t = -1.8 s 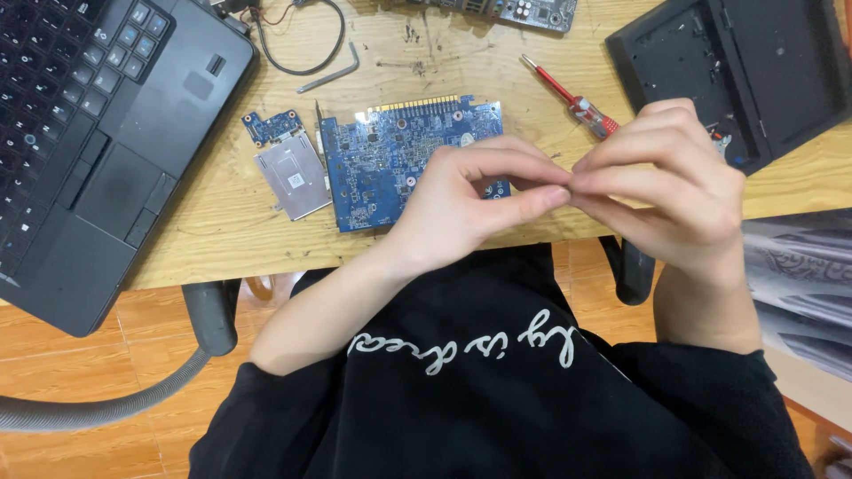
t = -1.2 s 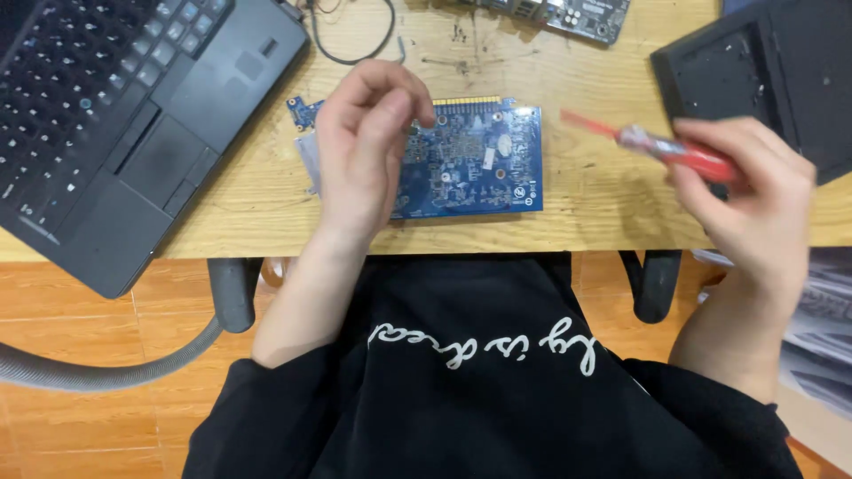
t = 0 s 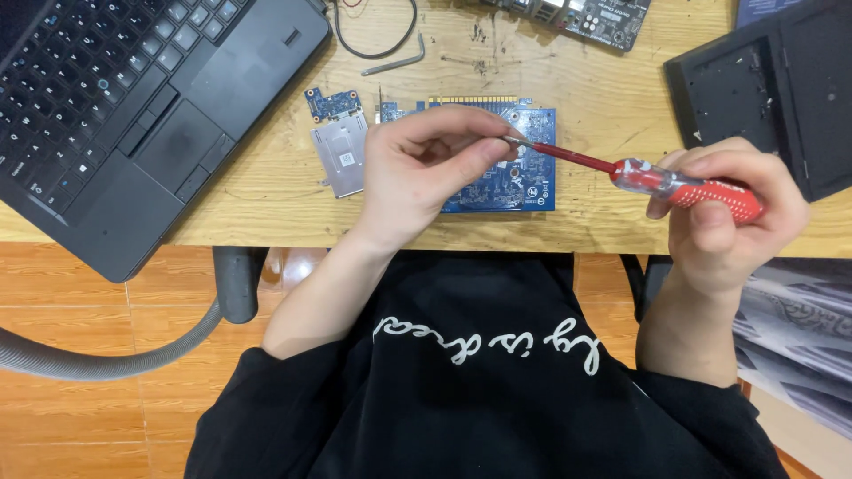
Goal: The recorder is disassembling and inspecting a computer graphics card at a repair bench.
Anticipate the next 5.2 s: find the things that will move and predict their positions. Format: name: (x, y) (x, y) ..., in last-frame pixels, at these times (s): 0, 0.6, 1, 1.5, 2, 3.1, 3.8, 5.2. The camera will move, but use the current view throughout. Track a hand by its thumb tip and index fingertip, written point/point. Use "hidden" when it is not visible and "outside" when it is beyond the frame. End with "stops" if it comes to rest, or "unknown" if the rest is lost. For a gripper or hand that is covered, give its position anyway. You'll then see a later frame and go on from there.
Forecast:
red-handled screwdriver: (642, 177) (646, 177) (657, 169) (682, 154) (642, 122) (585, 60) (568, 74) (576, 66)
small metal screw: (511, 140) (517, 158) (515, 164) (516, 140) hidden hidden hidden hidden
left hand: (496, 151)/(502, 129) (498, 165)/(505, 148) (512, 174)/(515, 141) (511, 151)/(511, 123) (511, 128)/(524, 101) (515, 107)/(528, 67) (530, 105)/(543, 76) (560, 99)/(561, 47)
right hand: (710, 203)/(691, 166) (729, 208)/(703, 161) (735, 184)/(699, 160) (777, 181)/(739, 137) (630, 135)/(670, 93) (569, 57)/(595, 47) (575, 97)/(599, 38) (565, 94)/(577, 6)

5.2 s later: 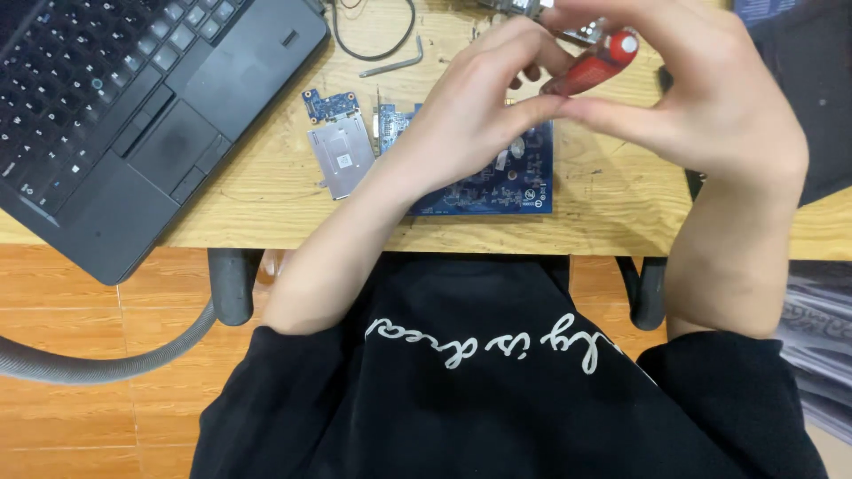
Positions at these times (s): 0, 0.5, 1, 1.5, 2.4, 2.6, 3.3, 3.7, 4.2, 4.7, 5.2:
red-handled screwdriver: (583, 73) (560, 84) (582, 77) (583, 105) (589, 115) (587, 104) (555, 112) (589, 113) (776, 171) (767, 159) (754, 151)
left hand: (565, 105)/(567, 54) (432, 114)/(432, 78) (441, 111)/(447, 95) (459, 113)/(467, 97) (443, 110)/(449, 94) (443, 112)/(449, 96) (439, 111)/(447, 91) (442, 112)/(448, 93) (441, 110)/(450, 82) stops
right hand: (571, 100)/(585, 15) (563, 82)/(562, 52) (544, 96)/(574, 64) (562, 137)/(582, 84) (580, 136)/(581, 88) (631, 119)/(556, 84) (563, 128)/(541, 95) (593, 139)/(623, 85) (767, 169)/(781, 159) (758, 155)/(766, 154) (757, 151)/(768, 153)

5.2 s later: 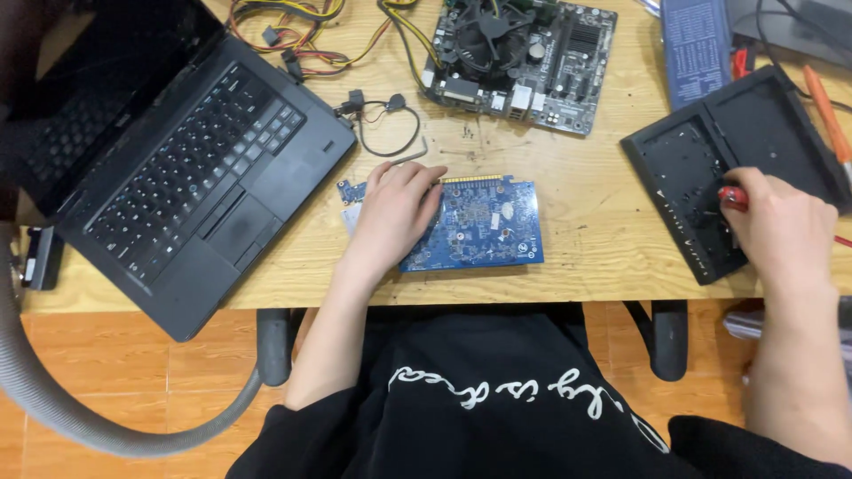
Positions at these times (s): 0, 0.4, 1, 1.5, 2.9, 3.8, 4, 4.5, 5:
red-handled screwdriver: (728, 198) (736, 217) (595, 286) (619, 266) (612, 225) (548, 207) (534, 200) (571, 184) (569, 189)
small metal screw: hidden hidden (552, 275) (493, 199) (501, 213) (472, 226) (471, 221) (504, 232) (567, 262)
left hand: (438, 192)/(443, 172) (459, 194)/(460, 171) (539, 277)/(546, 271) (483, 205)/(502, 195) (496, 220)/(504, 206) (417, 236)/(460, 214) (423, 238)/(465, 214) (448, 280)/(440, 180) (444, 270)/(441, 174)
right hand: (731, 198)/(741, 198) (716, 211)/(720, 202) (556, 282)/(555, 264) (659, 281)/(636, 239) (677, 234)/(630, 228) (583, 183)/(561, 205) (569, 172)/(549, 195) (594, 147)/(582, 179) (556, 142)/(577, 154)

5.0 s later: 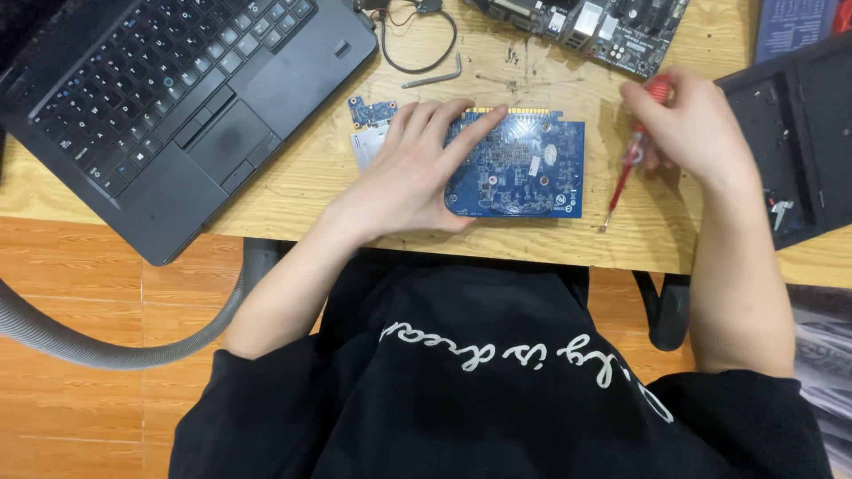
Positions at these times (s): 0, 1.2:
red-handled screwdriver: (635, 149) (579, 119)
blue graphics card: (503, 165) (658, 231)
left hand: (473, 222)/(501, 108) (565, 309)/(625, 178)
right hand: (631, 87)/(646, 106) (617, 316)/(634, 177)

